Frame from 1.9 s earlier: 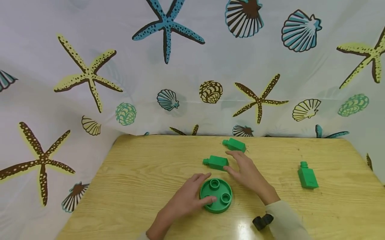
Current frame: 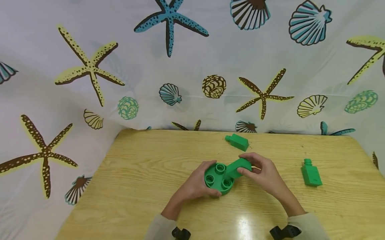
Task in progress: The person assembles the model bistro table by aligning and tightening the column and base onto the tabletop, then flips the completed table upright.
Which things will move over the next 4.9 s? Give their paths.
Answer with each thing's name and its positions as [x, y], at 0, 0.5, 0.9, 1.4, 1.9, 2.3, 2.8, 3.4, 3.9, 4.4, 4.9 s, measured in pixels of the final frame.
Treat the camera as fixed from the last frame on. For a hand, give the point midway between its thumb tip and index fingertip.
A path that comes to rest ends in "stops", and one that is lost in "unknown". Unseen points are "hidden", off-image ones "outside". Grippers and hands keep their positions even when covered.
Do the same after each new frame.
green threaded block leg: [238, 169] [237, 170] [234, 173] [231, 176] [231, 178] [229, 180] [226, 181] [223, 178] [224, 176] [228, 175] [229, 176]
right hand: [224, 158] [223, 159] [219, 162] [216, 167] [218, 168] [220, 170] [212, 173] [213, 168] [210, 166] [217, 165] [215, 165]

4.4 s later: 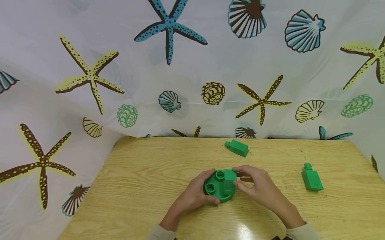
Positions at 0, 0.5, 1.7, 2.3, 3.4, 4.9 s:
green threaded block leg: [229, 181] [230, 182] [231, 187] [231, 188] [231, 187] [216, 184]
left hand: [206, 177] [206, 177] [205, 177] [205, 177] [213, 172] [206, 176]
right hand: [218, 171] [216, 171] [215, 177] [215, 178] [231, 158] [229, 146]

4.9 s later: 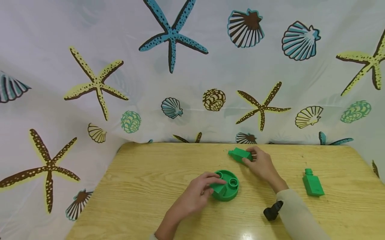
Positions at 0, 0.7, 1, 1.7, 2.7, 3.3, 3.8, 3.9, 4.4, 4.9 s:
green threaded block leg: [217, 188] [214, 183] [213, 180] stops
green threaded block leg: [241, 156] [251, 165] [249, 170] [241, 177] [238, 180] [236, 182] [234, 183] [234, 183] [231, 182] [231, 180]
left hand: [208, 180] [205, 175] [203, 170] stops
right hand: [230, 151] [237, 157] [235, 160] [226, 166] [221, 171] [225, 173] [224, 176] [223, 176] [217, 174] [219, 171]

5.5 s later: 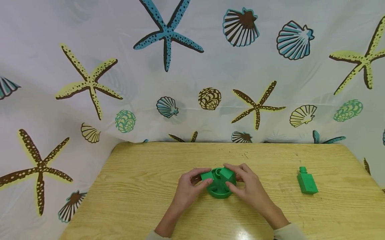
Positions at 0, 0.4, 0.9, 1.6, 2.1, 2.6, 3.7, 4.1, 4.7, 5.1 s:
green threaded block leg: [209, 179] [209, 179] [209, 179] [209, 179] [209, 179] [209, 179] [209, 179] [205, 176] [208, 178] [208, 171]
green threaded block leg: [226, 177] [228, 176] [230, 176] [233, 177] [233, 179] [232, 180] [232, 180] [233, 180] [237, 179] [230, 183]
left hand: [200, 169] [200, 169] [200, 169] [200, 169] [200, 169] [200, 169] [201, 169] [217, 174] [226, 172] [221, 174]
right hand: [212, 168] [215, 167] [219, 168] [221, 168] [222, 172] [217, 171] [225, 169] [256, 164] [284, 169] [284, 173]

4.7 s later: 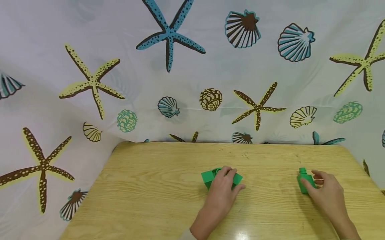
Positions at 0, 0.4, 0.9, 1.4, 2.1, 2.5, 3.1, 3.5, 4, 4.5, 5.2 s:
green threaded block leg: [208, 178] [208, 171] [210, 163] [213, 161] [218, 162] [219, 161] [223, 163] stops
green threaded block leg: [237, 179] [230, 183] [219, 185] [212, 180] stops
green threaded block leg: [306, 182] [305, 181] [293, 179] [278, 179] [267, 166] [261, 167] [249, 171] [245, 173] [240, 175] [239, 177] [238, 178]
left hand: [226, 172] [222, 174] [212, 176] [207, 174] [204, 171] stops
right hand: [284, 169] [284, 174] [273, 170] [257, 172] [248, 161] [244, 160] [235, 162] [232, 162] [226, 165] [223, 168] [222, 169]

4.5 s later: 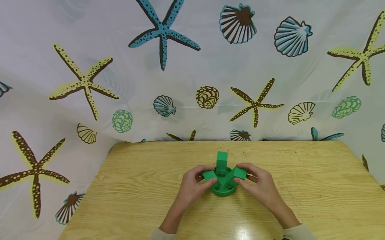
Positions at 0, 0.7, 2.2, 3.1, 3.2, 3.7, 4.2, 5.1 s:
green threaded block leg: [236, 177] [234, 178] [228, 180] [230, 177] [230, 177] [234, 176] [236, 178] [237, 181]
right hand: [221, 167] [220, 168] [215, 170] [212, 167] [212, 167] [219, 165] [221, 168] [221, 172]

